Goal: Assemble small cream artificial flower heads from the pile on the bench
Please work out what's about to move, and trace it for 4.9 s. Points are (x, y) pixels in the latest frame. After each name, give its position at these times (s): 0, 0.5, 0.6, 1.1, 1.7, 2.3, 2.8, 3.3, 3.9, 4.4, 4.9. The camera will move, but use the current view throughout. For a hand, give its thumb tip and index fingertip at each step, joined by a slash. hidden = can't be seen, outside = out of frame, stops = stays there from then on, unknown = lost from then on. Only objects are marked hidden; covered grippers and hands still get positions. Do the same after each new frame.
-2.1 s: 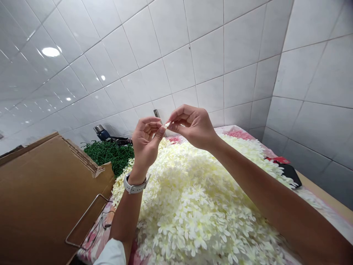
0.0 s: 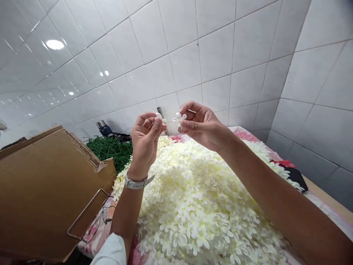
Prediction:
small cream artificial flower head: (179, 119) (179, 122) (178, 123) (177, 126) (184, 114) (175, 123) (180, 120) (180, 125) (182, 124) (182, 125) (181, 127)
left hand: (165, 120)/(157, 117) (177, 134)/(178, 129) (176, 134)/(175, 131) (176, 136)/(178, 133) (165, 129)/(173, 126) (172, 131)/(173, 130) (175, 134)/(176, 127) (179, 139)/(184, 136) (184, 141)/(182, 138) (186, 143)/(185, 138) (180, 139)/(185, 137)
right hand: (180, 130)/(182, 115) (177, 133)/(188, 117) (176, 131)/(189, 117) (176, 135)/(193, 119) (181, 118)/(200, 107) (175, 132)/(191, 117) (180, 126)/(196, 112) (179, 134)/(194, 113) (182, 132)/(196, 110) (180, 132)/(195, 108) (179, 130)/(192, 108)

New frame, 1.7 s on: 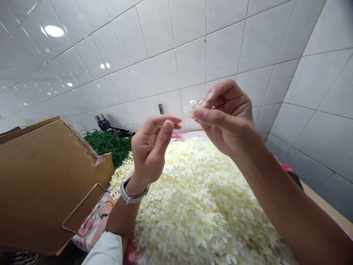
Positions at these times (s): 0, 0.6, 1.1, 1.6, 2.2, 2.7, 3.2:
small cream artificial flower head: (194, 110) (183, 119) (189, 116) (189, 122) (190, 120) (191, 122) (189, 123)
left hand: (173, 124)/(181, 122) (179, 128)/(180, 127) (183, 131)/(183, 124) (186, 136)/(191, 133) (191, 138)/(190, 136) (192, 141)/(193, 136) (187, 136)/(193, 134)
right hand: (190, 114)/(212, 103) (183, 128)/(201, 113) (189, 123)/(207, 108) (188, 131)/(205, 110) (191, 129)/(208, 105) (189, 128)/(207, 103) (188, 127)/(202, 104)

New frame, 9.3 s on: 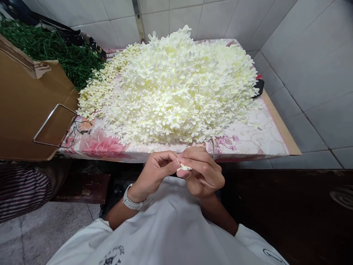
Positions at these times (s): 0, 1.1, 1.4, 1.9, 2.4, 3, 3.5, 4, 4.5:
small cream artificial flower head: (184, 167) (178, 167) (174, 160) (173, 161) (173, 162) (175, 159) (175, 159) (177, 163) (177, 166)
left hand: (181, 160)/(178, 170) (179, 164)/(176, 179) (174, 155)/(173, 172) (177, 159)/(170, 176) (173, 152)/(171, 170) (172, 156)/(169, 173) (177, 163)/(178, 155) (179, 165)/(178, 165) (177, 168)/(178, 168)
right hand: (179, 171)/(177, 163) (181, 169)/(176, 167) (175, 171)/(175, 155) (176, 163)/(175, 163) (177, 164)/(176, 158) (179, 158)/(177, 163) (181, 156)/(179, 165) (179, 162)/(179, 164) (180, 165)/(179, 171)

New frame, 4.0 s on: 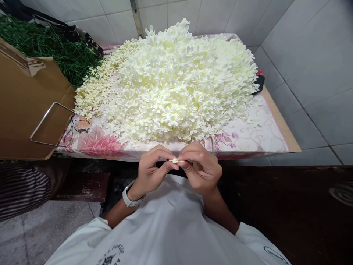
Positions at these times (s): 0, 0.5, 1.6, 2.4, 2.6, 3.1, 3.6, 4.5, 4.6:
small cream artificial flower head: (175, 161) (175, 164) (177, 157) (164, 152) (163, 155) (157, 153) (160, 155) (156, 155) (156, 157)
left hand: (177, 163)/(176, 163) (175, 166)/(176, 167) (183, 166)/(179, 153) (159, 149)/(172, 143) (172, 161)/(175, 154) (165, 152)/(165, 153) (166, 159)/(169, 156) (172, 162)/(169, 157) (172, 162)/(167, 161)
right hand: (178, 161)/(177, 163) (178, 163)/(176, 169) (182, 158)/(179, 162) (174, 156)/(182, 154) (168, 163)/(185, 156) (177, 152)/(177, 147) (167, 162)/(173, 163) (167, 163)/(175, 162) (166, 163)/(175, 161)

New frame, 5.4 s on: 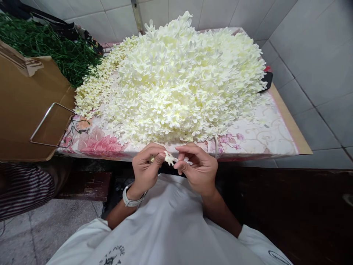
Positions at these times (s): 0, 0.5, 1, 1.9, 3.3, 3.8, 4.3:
small cream artificial flower head: (152, 159) (148, 156) (152, 160) (149, 160) (133, 156) (78, 59) outside
white fabric petal layer: (186, 160) (178, 159) (180, 169) (179, 171) (175, 173) hidden hidden
white fabric petal layer: (169, 158) (164, 152) (170, 156) (169, 159) (165, 165) outside hidden
left hand: (164, 154)/(168, 156) (160, 148)/(162, 152) (166, 153)/(166, 154) (161, 152)/(162, 155) (141, 145)/(145, 148) (106, 35)/(106, 43) unknown
right hand: (170, 165)/(176, 150) (180, 156)/(187, 158) (173, 157)/(170, 152) (173, 159)/(176, 148) (166, 167)/(170, 169) unknown

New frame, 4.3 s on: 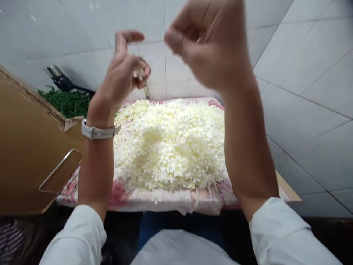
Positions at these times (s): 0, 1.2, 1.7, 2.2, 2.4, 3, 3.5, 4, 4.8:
small cream artificial flower head: (139, 74) (162, 69) (163, 74) (163, 72) (163, 74) (167, 76) (165, 73) (164, 74) (161, 71)
left hand: (114, 57)/(141, 43) (165, 69)/(165, 67) (166, 73)/(162, 72) (165, 68)/(161, 75) (170, 75)/(161, 74) (168, 70)/(163, 75) (169, 71)/(168, 69) (167, 69)/(168, 67) (167, 71)/(164, 56)
right hand: (169, 37)/(170, 45) (164, 78)/(170, 79) (166, 72)/(173, 84) (162, 76)/(171, 85) (162, 74)/(173, 85) (172, 73)/(180, 82) (171, 74)/(181, 83) (168, 74)/(177, 84) (167, 75)/(170, 79)

